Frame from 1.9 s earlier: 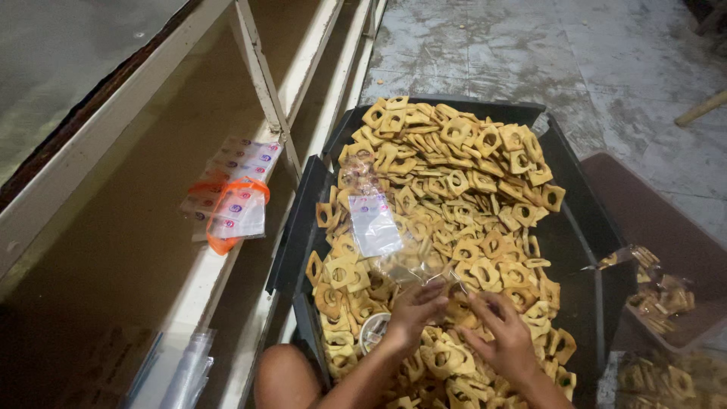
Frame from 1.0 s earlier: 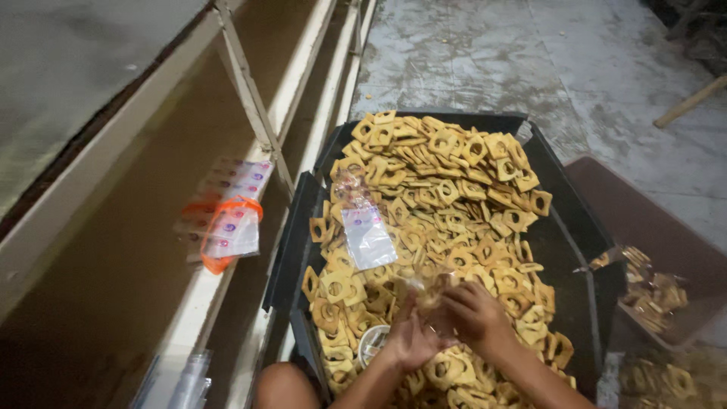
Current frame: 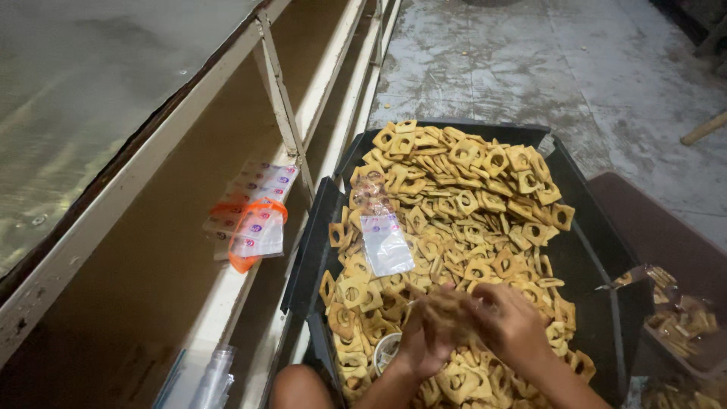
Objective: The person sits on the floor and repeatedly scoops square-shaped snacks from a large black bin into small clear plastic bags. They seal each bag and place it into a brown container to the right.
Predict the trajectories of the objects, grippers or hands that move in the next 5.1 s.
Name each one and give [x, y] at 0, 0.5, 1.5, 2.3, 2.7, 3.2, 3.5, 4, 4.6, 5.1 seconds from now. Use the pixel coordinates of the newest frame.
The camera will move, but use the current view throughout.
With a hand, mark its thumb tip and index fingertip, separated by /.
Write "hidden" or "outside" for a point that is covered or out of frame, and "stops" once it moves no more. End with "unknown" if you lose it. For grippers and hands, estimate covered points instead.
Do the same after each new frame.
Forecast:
stack of square snacks: hidden hidden hidden [531, 322] [519, 328] [451, 322] [441, 310] [442, 312] [444, 318] [451, 315]
left hand: [429, 291]/[454, 290] [448, 322]/[456, 276] [421, 308]/[435, 286] [413, 296]/[417, 286] [413, 289]/[428, 283] [423, 297]/[434, 286] [424, 299]/[436, 286] [425, 304]/[434, 289] [428, 309]/[441, 294] [431, 306]/[444, 292]
right hand: [462, 307]/[453, 292] [460, 314]/[472, 306] [438, 331]/[436, 320] [544, 326]/[545, 321] [542, 350]/[539, 337] [471, 342]/[471, 326] [469, 343]/[468, 328] [467, 344]/[463, 327] [463, 353]/[456, 341] [461, 339]/[467, 329]

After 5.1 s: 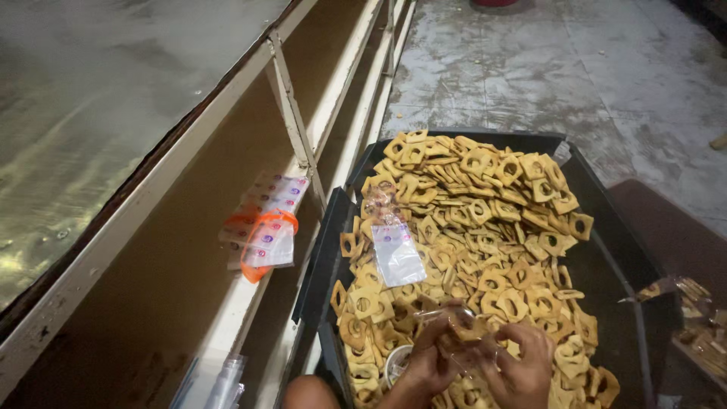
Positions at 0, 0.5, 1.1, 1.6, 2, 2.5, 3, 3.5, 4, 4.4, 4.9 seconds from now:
clear plastic bag: [461, 333] [457, 332] [414, 306] [414, 308] [421, 310] [428, 308] [441, 317] [447, 323] [456, 329] [465, 340] [411, 307]
stack of square snacks: hidden hidden hidden hidden [477, 287] [495, 293] [454, 323] [446, 316] hidden hidden hidden
left hand: [444, 317]/[458, 303] [419, 305]/[434, 312] [380, 292]/[395, 292] [384, 292]/[397, 291] [391, 292]/[412, 297] [398, 293]/[410, 295] [410, 297]/[430, 296] [413, 296]/[426, 302] [450, 313]/[467, 317] [439, 308]/[454, 310] [380, 286]/[393, 281]
right hand: [476, 352]/[482, 341] [522, 334]/[535, 328] [488, 292]/[488, 283] [496, 277]/[499, 269] [473, 286]/[474, 278] [514, 304]/[509, 300] [475, 341]/[475, 325] [474, 351]/[476, 343] [474, 360]/[485, 351] [478, 345]/[486, 331] [431, 363]/[426, 359]

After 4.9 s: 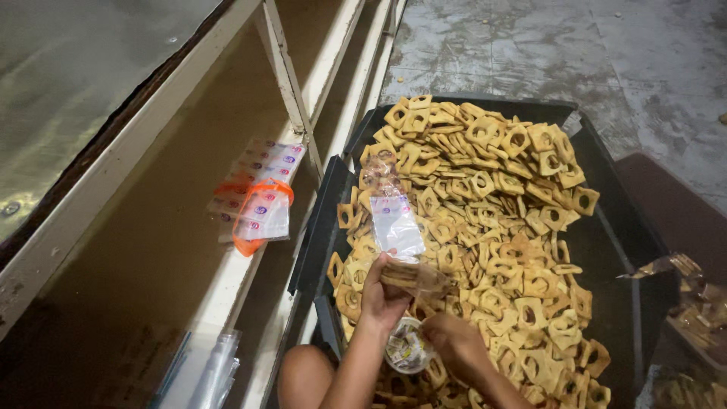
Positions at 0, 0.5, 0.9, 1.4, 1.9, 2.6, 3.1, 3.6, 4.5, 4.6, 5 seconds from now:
clear plastic bag: [413, 278] [413, 275] [423, 280] [448, 296] [463, 306] outside hidden hidden hidden hidden hidden
clear plastic bag: hidden hidden hidden hidden hidden [397, 226] [389, 225] [386, 228] [410, 246] [455, 282] [493, 343]
left hand: [383, 256]/[395, 251] [382, 258]/[397, 261] [394, 257]/[412, 264] [429, 274]/[445, 280] [434, 282]/[452, 293] [406, 250]/[398, 237] [395, 248]/[388, 236] [385, 238]/[382, 235] [407, 279]/[409, 273] [447, 319]/[451, 318] [489, 376]/[483, 348]
right hand: [431, 333]/[426, 329] [404, 343]/[398, 338] [422, 337]/[417, 331] [477, 306]/[474, 306] [472, 312]/[471, 307] outside [719, 307]/[707, 306] [634, 406]/outside [663, 402]/[661, 389] [628, 386]/[621, 369] [517, 347]/[506, 339]

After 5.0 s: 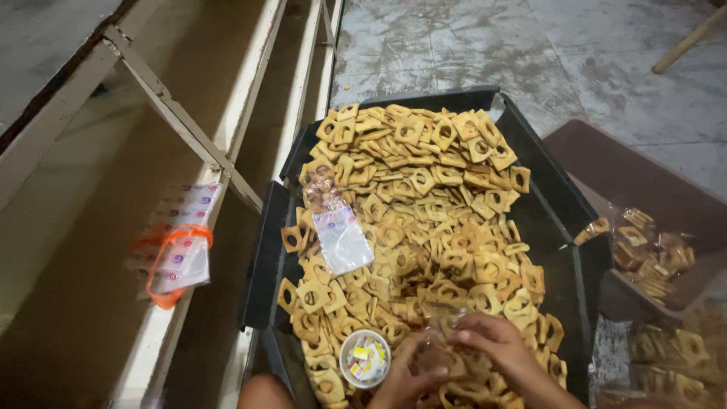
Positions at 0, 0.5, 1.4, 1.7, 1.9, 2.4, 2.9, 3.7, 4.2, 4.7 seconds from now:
clear plastic bag: [441, 334] [394, 321] [393, 342] [387, 341] [387, 340] [386, 339] [387, 341] [403, 332] [412, 322] [422, 338]
stack of square snacks: hidden hidden hidden [458, 300] [458, 299] [456, 305] [458, 310] [451, 301] [441, 353] [451, 354]
left hand: [439, 367]/[434, 340] [409, 356]/[400, 332] [387, 332]/[401, 328] [384, 332]/[395, 325] [384, 332]/[395, 325] [383, 331]/[395, 323] [385, 333]/[395, 325] [394, 332]/[405, 323] [421, 333]/[426, 326] [439, 349]/[435, 326]
right hand: [464, 333]/[456, 327] [394, 240]/[407, 230] [462, 283]/[458, 290] [491, 306]/[482, 283] [461, 300]/[467, 284] [449, 323]/[466, 291] [449, 327]/[463, 294] [452, 318]/[457, 285] [457, 378]/[451, 342] [466, 362]/[466, 352]

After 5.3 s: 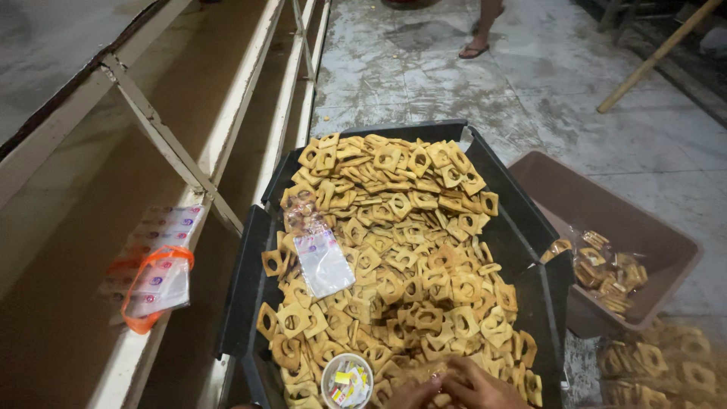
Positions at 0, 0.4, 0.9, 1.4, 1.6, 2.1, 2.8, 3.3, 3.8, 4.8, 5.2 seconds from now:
clear plastic bag: [423, 379] [425, 378] [420, 366] [429, 358] [436, 363] [436, 347] [426, 332] [396, 311] [370, 296] [372, 307] [379, 311]
stack of square snacks: [427, 372] [423, 371] [418, 370] [425, 360] [431, 358] [440, 343] [425, 322] [393, 303] [360, 298] [368, 309] [376, 314]
stack of square snacks: hidden hidden hidden hidden hidden hidden hidden hidden hidden [447, 206] [453, 231]
left hand: [432, 374]/[432, 355] [428, 366]/[429, 348] [399, 353]/[413, 327] [415, 347]/[440, 337] [421, 349]/[436, 320] [425, 355]/[439, 317] [408, 331]/[421, 306] [391, 306]/[391, 287] [374, 294]/[341, 266] [350, 293]/[362, 280] [356, 299]/[371, 286]
right hand: [450, 398]/[439, 376] [431, 379]/[423, 363] [444, 394]/[428, 374] [451, 383]/[440, 354] [453, 363]/[453, 348] [459, 369]/[462, 362] [444, 361]/[452, 335] [407, 327]/[396, 301] [476, 319]/[473, 314] [448, 211]/[450, 197] [460, 246]/[457, 232]

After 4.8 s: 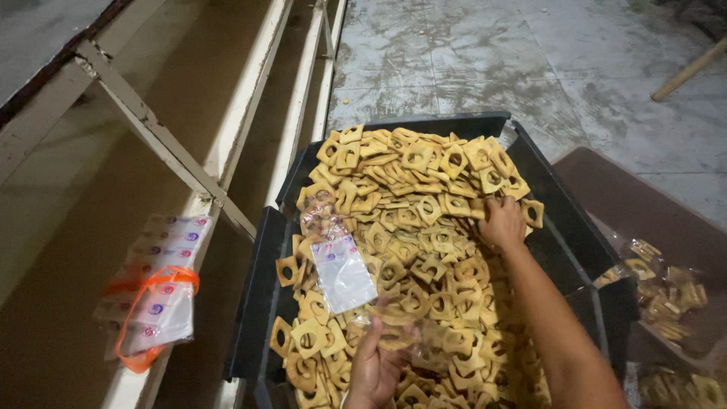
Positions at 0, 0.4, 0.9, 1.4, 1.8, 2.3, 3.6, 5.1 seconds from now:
clear plastic bag: [400, 334] [407, 339] [407, 339] [414, 336] [423, 348] [426, 364] [365, 320] [416, 341]
stack of square snacks: [483, 211] [489, 241] [476, 258] [493, 340] [458, 360] [429, 353] hidden hidden
stack of square snacks: hidden hidden hidden hidden hidden hidden [446, 305] [451, 364]
left hand: [375, 318]/[387, 300] [381, 325]/[398, 307] [376, 320]/[399, 310] [375, 324]/[397, 306] [385, 326]/[404, 308] [404, 345]/[421, 318] [329, 315]/[345, 304] [373, 325]/[385, 301]
right hand: [484, 217]/[487, 201] [496, 258]/[493, 242] [484, 264]/[488, 242] [505, 364]/[507, 327] [479, 381]/[484, 362] [452, 390]/[457, 380] [446, 318]/[462, 315] [465, 377]/[470, 378]

